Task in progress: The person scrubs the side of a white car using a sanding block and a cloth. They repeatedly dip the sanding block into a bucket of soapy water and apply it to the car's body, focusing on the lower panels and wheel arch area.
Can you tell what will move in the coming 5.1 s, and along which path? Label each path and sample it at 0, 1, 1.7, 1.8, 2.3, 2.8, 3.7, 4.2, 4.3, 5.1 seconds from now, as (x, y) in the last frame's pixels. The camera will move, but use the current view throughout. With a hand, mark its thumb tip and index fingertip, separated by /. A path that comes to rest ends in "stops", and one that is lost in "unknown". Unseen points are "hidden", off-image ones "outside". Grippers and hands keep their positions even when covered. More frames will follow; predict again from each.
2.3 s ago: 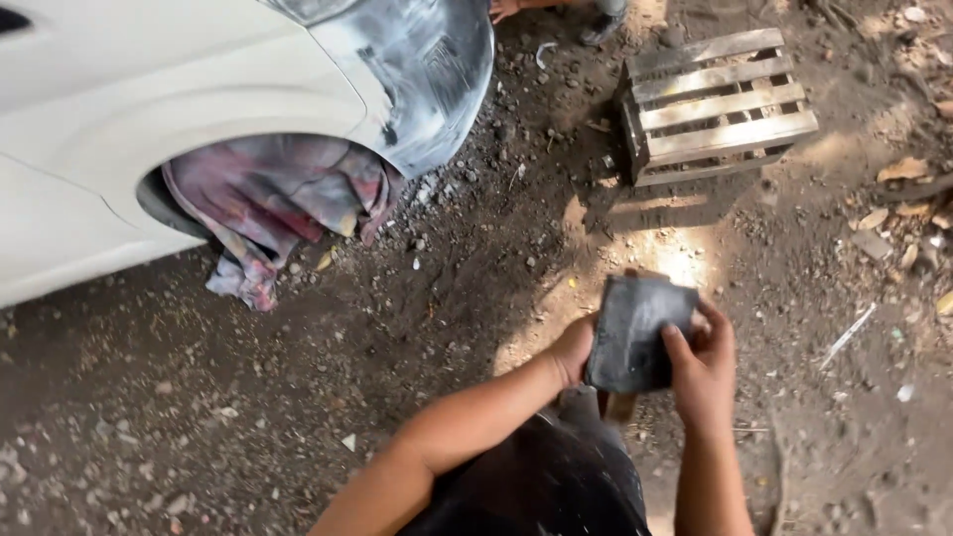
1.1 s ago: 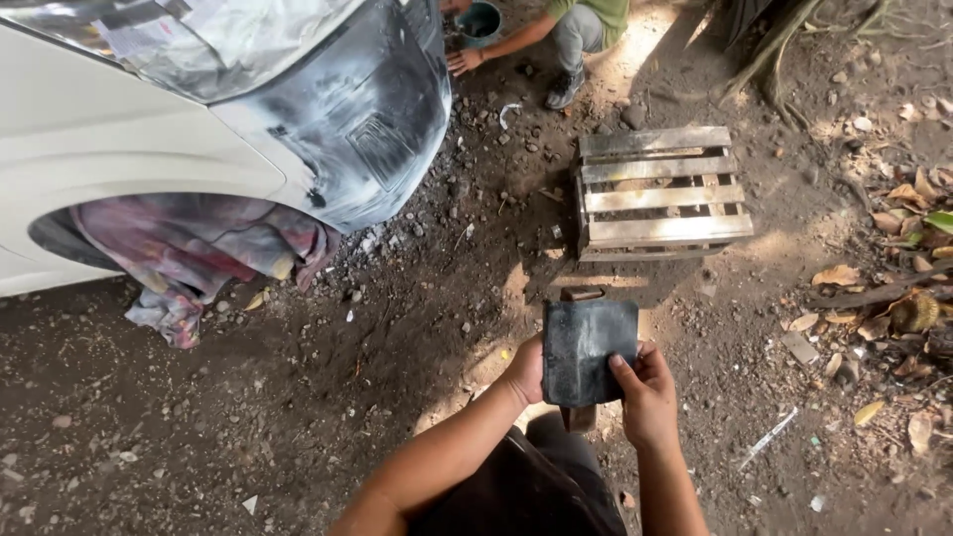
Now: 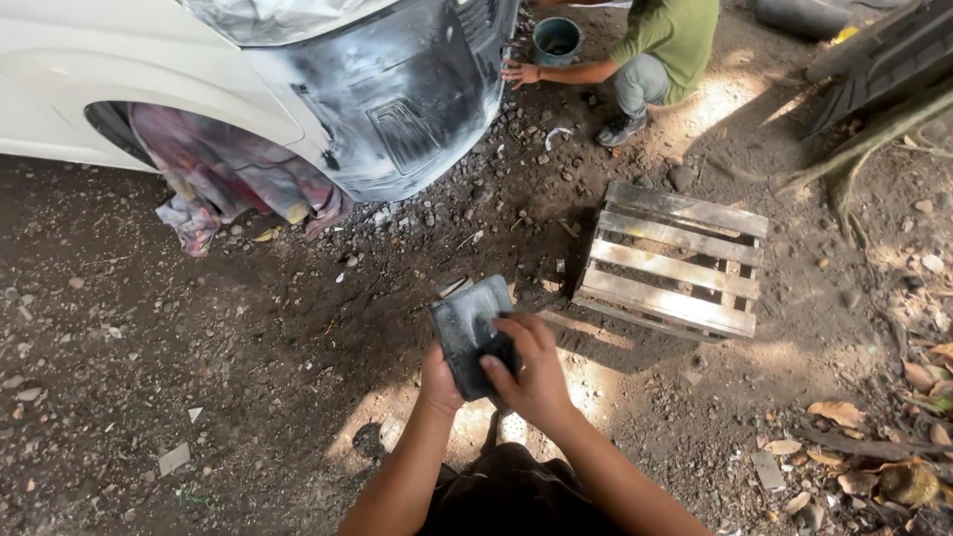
wooden sanding block with dark sandpaper: (476, 338) (370, 374) (109, 476) (49, 506) outside outside outside outside outside outside
left hand: (448, 322)/(479, 321) (353, 367)/(371, 348) (90, 498)/(99, 486) (31, 527)/(40, 512) outside outside outside outside outside outside
right hand: (490, 358)/(502, 323) (366, 394)/(378, 345) (75, 521)/(73, 464) (9, 535)/(9, 484) outside outside outside outside outside outside

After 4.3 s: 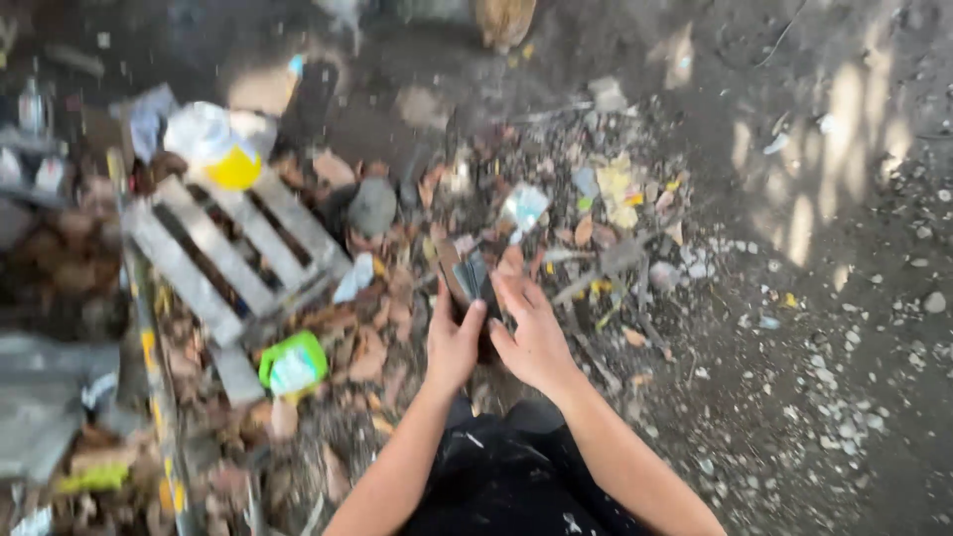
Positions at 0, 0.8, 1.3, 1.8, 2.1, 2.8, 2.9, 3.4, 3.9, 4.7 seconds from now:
wooden sanding block with dark sandpaper: (469, 286) outside outside outside outside outside outside outside outside outside
left hand: (482, 301)/(479, 282) outside outside outside outside outside outside outside outside outside
right hand: (499, 324)/(501, 272) outside outside outside outside outside outside outside outside outside

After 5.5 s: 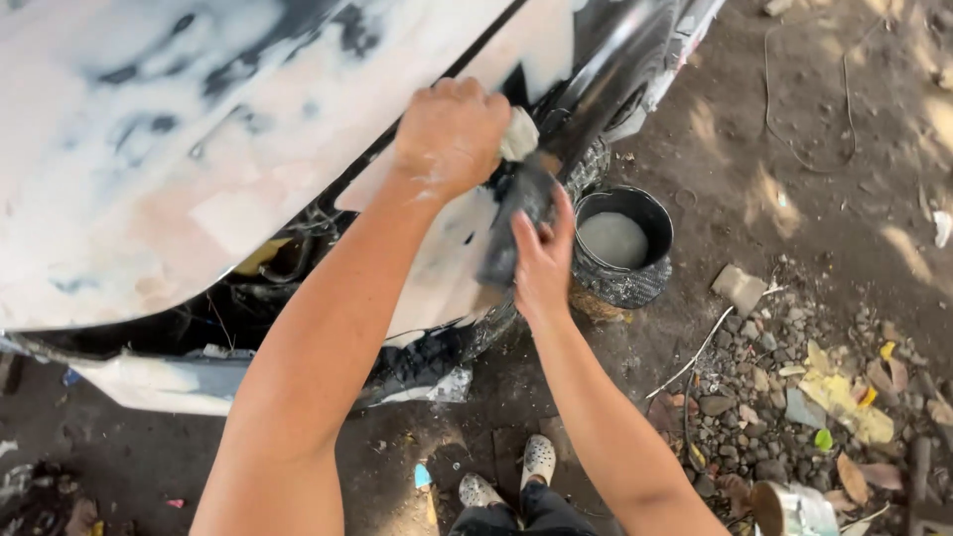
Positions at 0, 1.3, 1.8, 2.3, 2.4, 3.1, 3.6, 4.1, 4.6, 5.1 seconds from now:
wooden sanding block with dark sandpaper: (517, 228) (572, 39) (551, 77) (477, 144) (510, 100) (482, 138) (498, 152) (524, 121) (577, 49) (545, 67)
grey cloth: (511, 134) (401, 231) (399, 251) (403, 244) (400, 250) (399, 242) (419, 232) (533, 34) outside outside
left hand: (490, 150)/(485, 127) (406, 246)/(411, 240) (403, 252)/(410, 245) (406, 247)/(410, 240) (407, 243)/(409, 237) (407, 248)/(410, 245) (415, 227)/(418, 215) (500, 64)/(506, 2) outside outside
right hand: (518, 227)/(555, 196) (563, 29)/outside (549, 58)/(601, 29) (511, 77)/(571, 12) (523, 56)/outside (519, 78)/(573, 22) (520, 103)/(570, 59) (532, 89)/(582, 50) (566, 38)/(612, 19) (550, 50)/(605, 2)

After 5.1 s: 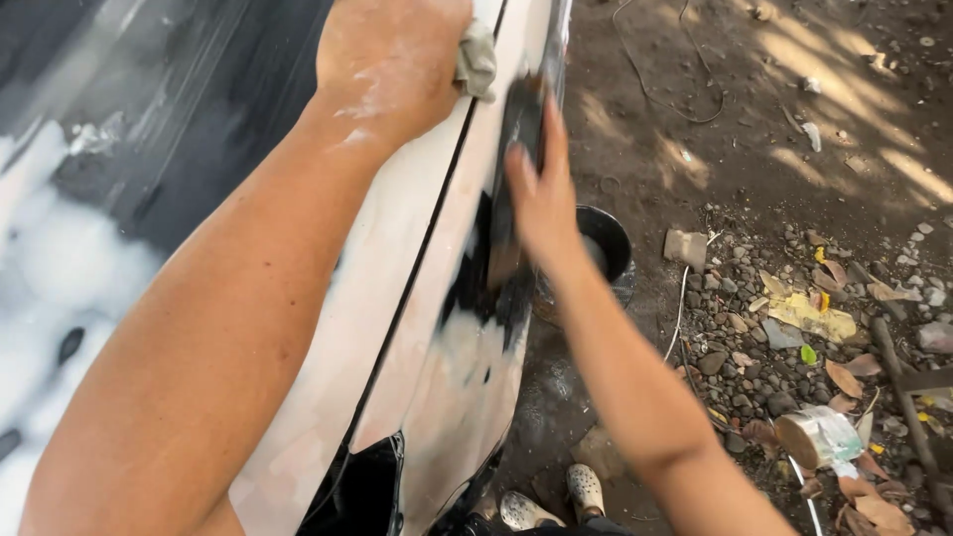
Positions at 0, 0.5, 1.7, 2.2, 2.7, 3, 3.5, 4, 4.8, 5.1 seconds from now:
wooden sanding block with dark sandpaper: (512, 182) (484, 273) (488, 276) (508, 206) (527, 141) (508, 207) (529, 136) (509, 204) (510, 191) (528, 119)
grey cloth: (474, 61) (464, 52) (470, 48) (475, 56) (445, 31) (472, 84) (497, 90) (484, 90) (483, 84) (493, 55)
left hand: (450, 72)/(449, 34) (447, 73)/(447, 31) (452, 82)/(455, 14) (449, 72)/(448, 2) (447, 85)/(432, 8) (443, 84)/(443, 63) (475, 113)/(470, 74) (469, 100)/(463, 60) (466, 102)/(460, 62) (481, 82)/(462, 43)
right hand: (513, 165)/(555, 102) (491, 216)/(532, 147) (494, 227)/(531, 163) (498, 182)/(538, 112) (517, 135)/(548, 85) (502, 183)/(539, 121) (518, 141)/(553, 85) (509, 177)/(548, 113) (508, 162)/(550, 89) (516, 124)/(558, 55)

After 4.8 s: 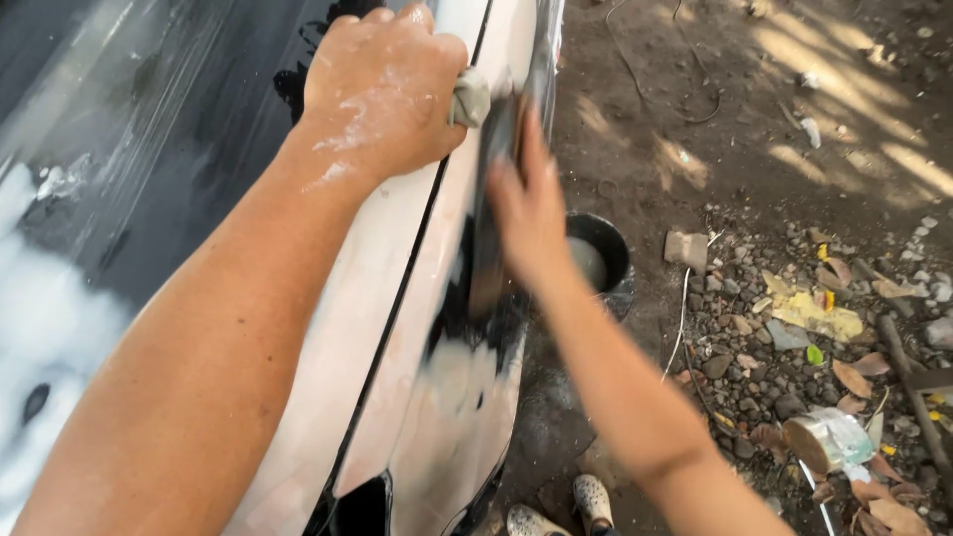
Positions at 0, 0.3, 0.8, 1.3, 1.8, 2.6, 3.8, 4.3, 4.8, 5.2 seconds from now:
wooden sanding block with dark sandpaper: (499, 208) (517, 132) (501, 173) (519, 122) (501, 168) (498, 152) (530, 31) (520, 38) (504, 77) (462, 238)
grey cloth: (468, 100) (476, 71) (477, 63) (463, 44) (434, 71) (420, 51) (389, 89) (388, 93) (384, 93) (384, 105)
left hand: (450, 119)/(443, 78) (465, 98)/(443, 59) (466, 76)/(446, 45) (451, 64)/(435, 30) (426, 97)/(416, 42) (426, 94)/(398, 24) (402, 121)/(365, 61) (398, 129)/(358, 91) (393, 139)/(353, 95) (391, 145)/(349, 81)
right hand: (495, 179)/(537, 103) (504, 138)/(545, 66) (495, 173)/(506, 84) (509, 119)/(529, 57) (519, 168)/(500, 183) (510, 165)/(478, 173) (539, 89)/(502, 85) (523, 98)/(490, 91) (516, 137)/(475, 128) (480, 242)/(449, 254)

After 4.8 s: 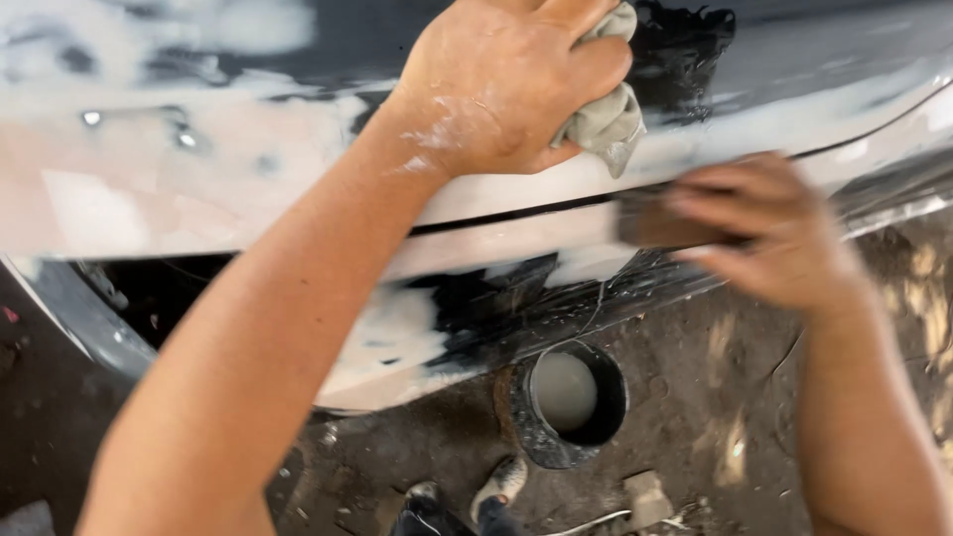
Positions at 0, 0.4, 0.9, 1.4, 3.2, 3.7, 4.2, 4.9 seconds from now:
wooden sanding block with dark sandpaper: (692, 216) (512, 260) (533, 266) (541, 272) (537, 292) (648, 247) (703, 231) (539, 283)
grey cloth: (606, 110) (595, 117) (581, 116) (575, 115) (582, 125) (596, 131) (611, 138) (596, 118)
left hand: (569, 145)/(586, 81) (562, 147)/(597, 71) (554, 138)/(572, 81) (545, 140)/(575, 81) (561, 148)/(562, 95) unknown
right hand: (642, 261)/(627, 216) (519, 280)/(490, 256) (552, 265)/(512, 256) (522, 281)/(493, 278) (568, 280)/(555, 259) (605, 262)/(611, 233) (626, 240)/(658, 211) (562, 272)/(545, 248)

